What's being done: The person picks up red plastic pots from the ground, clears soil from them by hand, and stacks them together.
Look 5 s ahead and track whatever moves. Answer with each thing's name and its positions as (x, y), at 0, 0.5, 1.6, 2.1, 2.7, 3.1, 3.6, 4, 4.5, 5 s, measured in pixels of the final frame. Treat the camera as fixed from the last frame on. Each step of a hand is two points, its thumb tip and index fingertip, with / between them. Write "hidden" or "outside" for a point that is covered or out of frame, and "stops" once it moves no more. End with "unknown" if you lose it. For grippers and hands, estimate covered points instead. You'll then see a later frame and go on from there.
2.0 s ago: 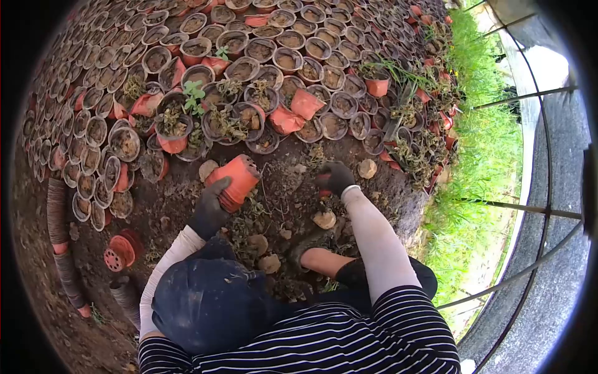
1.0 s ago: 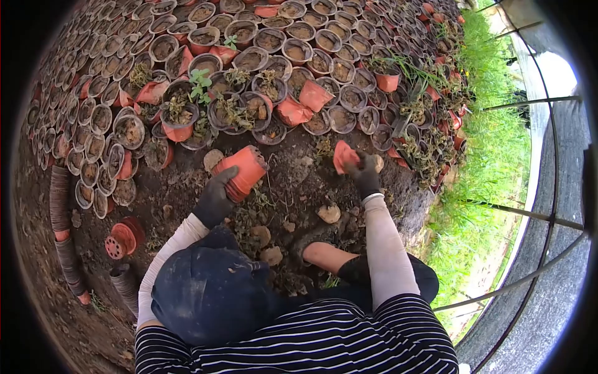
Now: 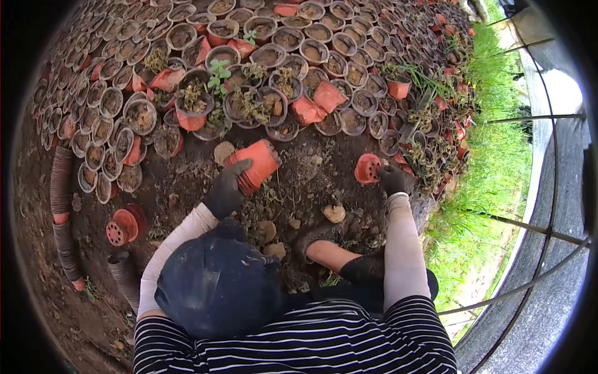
stack of red plastic pots: (253, 165) (253, 174) (256, 173) (242, 158) (249, 165) (256, 163) (256, 165) (261, 165) (241, 154) (243, 159)
red plastic pot: (368, 169) (277, 166) (273, 156) hidden hidden hidden hidden hidden hidden hidden
red plastic pot: (329, 96) (329, 96) (329, 96) (326, 95) (331, 168) (328, 172) (366, 181) (297, 147) hidden hidden
red plastic pot: (270, 106) (270, 106) (270, 106) (270, 106) (270, 106) (270, 106) (270, 106) (270, 106) (270, 106) (309, 120)
left hand: (255, 188)/(252, 161) (248, 194)/(255, 165) (239, 159)/(256, 151) (243, 166)/(245, 151) (246, 178)/(243, 160) (247, 164)/(253, 154) (254, 176)/(257, 158) (258, 186)/(257, 160) (241, 173)/(238, 149) (243, 176)/(239, 156)
right hand: (378, 166)/(378, 168) (296, 160)/(292, 157) (264, 179)/(274, 140) (321, 106)/(334, 87) (341, 169)/(349, 160) (323, 171)/(326, 156) (372, 173)/(378, 171) (306, 138)/(327, 121) (266, 148)/(274, 122) (330, 130)/(320, 116)

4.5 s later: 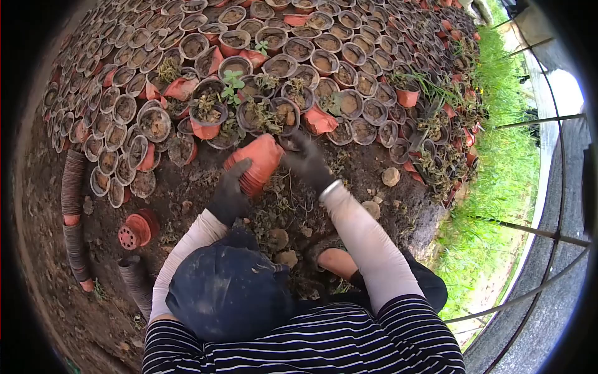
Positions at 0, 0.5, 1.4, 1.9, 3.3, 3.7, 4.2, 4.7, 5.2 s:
stack of red plastic pots: (255, 164) (257, 168) (265, 171) stops
red plastic pot: (283, 116) (321, 131) (349, 184) (381, 179) (363, 172) (361, 173) (362, 173) (363, 173) (389, 158)
left hand: (255, 182)/(252, 159) (256, 185)/(252, 165) (266, 189)/(262, 167) (261, 194)/(256, 170) (263, 189)/(260, 169) stops
right hand: (280, 158)/(287, 132) (342, 140)/(331, 127) (346, 175)/(351, 171) (395, 185)/(397, 184) (363, 169)/(374, 163) (370, 170)/(374, 171) (369, 168)/(375, 170) (360, 163)/(370, 167) (395, 159)/(397, 161)

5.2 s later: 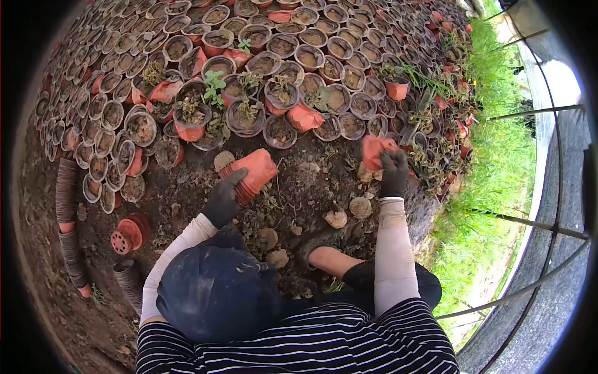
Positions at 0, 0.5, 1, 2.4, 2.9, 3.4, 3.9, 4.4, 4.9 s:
stack of red plastic pots: (250, 174) (254, 177) (244, 170) (246, 173) (249, 174) (251, 174) (248, 178) (243, 171) (237, 165)
red plastic pot: (377, 152) (267, 163) hidden hidden hidden hidden hidden hidden hidden
crumpled red plastic pot: (305, 117) (305, 117) (302, 116) (312, 175) (351, 188) (362, 167) (268, 158) (257, 154) hidden
left hand: (247, 191)/(245, 172) (252, 194)/(250, 169) (241, 182)/(240, 163) (244, 192)/(239, 170) (245, 190)/(241, 169) (247, 191)/(245, 169) (249, 184)/(253, 164) (215, 159)/(239, 150) (233, 174)/(237, 158)
right hand: (383, 154)/(386, 156) (259, 183)/(268, 152) (311, 109)/(320, 97) (308, 189)/(309, 163) (353, 173)/(354, 174) (365, 153)/(372, 146) (280, 145)/(284, 133) (242, 184)/(249, 145) (278, 122)/(281, 99)

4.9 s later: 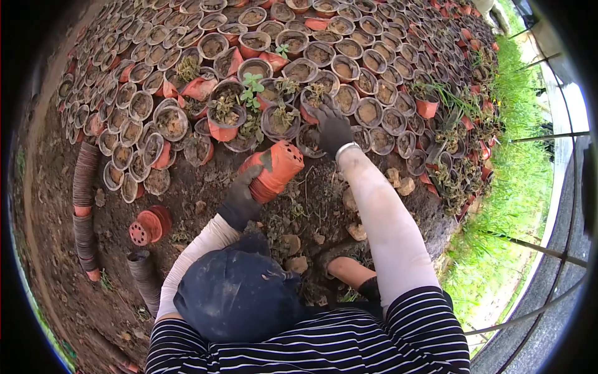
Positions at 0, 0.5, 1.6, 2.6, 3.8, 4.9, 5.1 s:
stack of red plastic pots: (272, 171) (269, 168) (270, 173) (281, 180) (230, 156) (244, 158) (246, 159)
red plastic pot: (316, 102) (328, 128) (340, 195) (321, 160) hidden hidden hidden
red plastic pot: (280, 122) (280, 122) (280, 122) (280, 122) (278, 119) (318, 164) (318, 181)
left hand: (267, 180)/(273, 164) (269, 186)/(267, 165) (269, 191)/(263, 169) (280, 198)/(276, 174) (215, 154)/(229, 138) (229, 157)/(242, 144) (229, 156)/(244, 145)
right hand: (312, 131)/(317, 109) (341, 123)/(340, 117) (336, 186)/(343, 182) (340, 160)/(342, 160) (282, 132)/(283, 126) (320, 171)/(325, 169) (313, 190)/(320, 189)

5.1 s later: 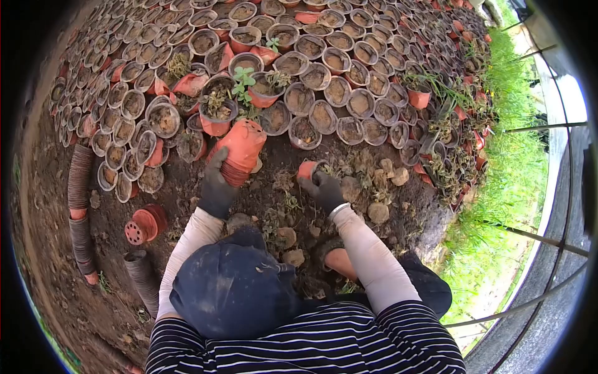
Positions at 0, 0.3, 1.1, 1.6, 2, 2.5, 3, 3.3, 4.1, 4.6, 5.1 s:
stack of red plastic pots: (238, 152) (239, 154) (243, 155) (251, 159) (256, 161) (256, 162) (260, 163) (262, 165) (272, 177) stops
red plastic pot: (311, 173) (313, 173) (305, 181) (371, 176) (366, 175) (376, 173) (414, 170) (414, 164) (300, 150) (291, 154) (273, 168)
left hand: (222, 150)/(236, 139) (223, 150)/(238, 139) (230, 149)/(246, 135) (238, 152)/(253, 142) (241, 157)/(255, 149) (248, 161)/(255, 152) (249, 158)/(260, 150) (255, 162)/(264, 152) (259, 167)/(277, 165) (264, 177)/(271, 161) (262, 186)/(256, 161)
right hand: (306, 181)/(313, 181) (319, 169)/(319, 168) (304, 192)/(303, 178) (372, 165)/(377, 164) (366, 185)/(374, 174) (378, 175)/(383, 171) (422, 174)/(424, 176) (422, 165)/(424, 164) (298, 147)/(312, 134) (278, 166)/(310, 134) (257, 195)/(285, 151)

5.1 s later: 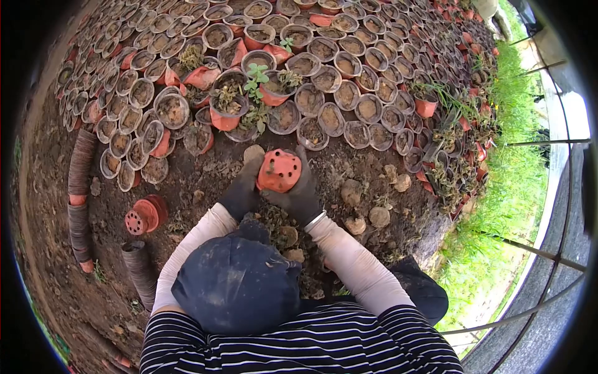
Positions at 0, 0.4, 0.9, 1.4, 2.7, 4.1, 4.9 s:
stack of red plastic pots: (278, 173) (259, 181) (268, 188) (268, 187) (276, 181) (267, 190) (267, 191)
red plastic pot: (313, 134) (312, 133) (323, 154) (305, 171) (395, 163) hidden hidden
red plastic pot: (276, 89) (276, 89) (276, 89) (276, 89) (276, 89) (287, 94) (298, 169)
left hand: (269, 183)/(264, 158) (248, 175)/(254, 162) (253, 172)/(261, 166) (255, 176)/(261, 166) (265, 178)/(267, 164) (253, 181)/(263, 174) (251, 180)/(264, 177)
right hand: (265, 192)/(295, 149) (311, 158)/(313, 142) (339, 144)/(338, 142) (303, 182)/(302, 166) (406, 158)/(407, 155) (286, 107)/(288, 99) (291, 171)/(299, 159)

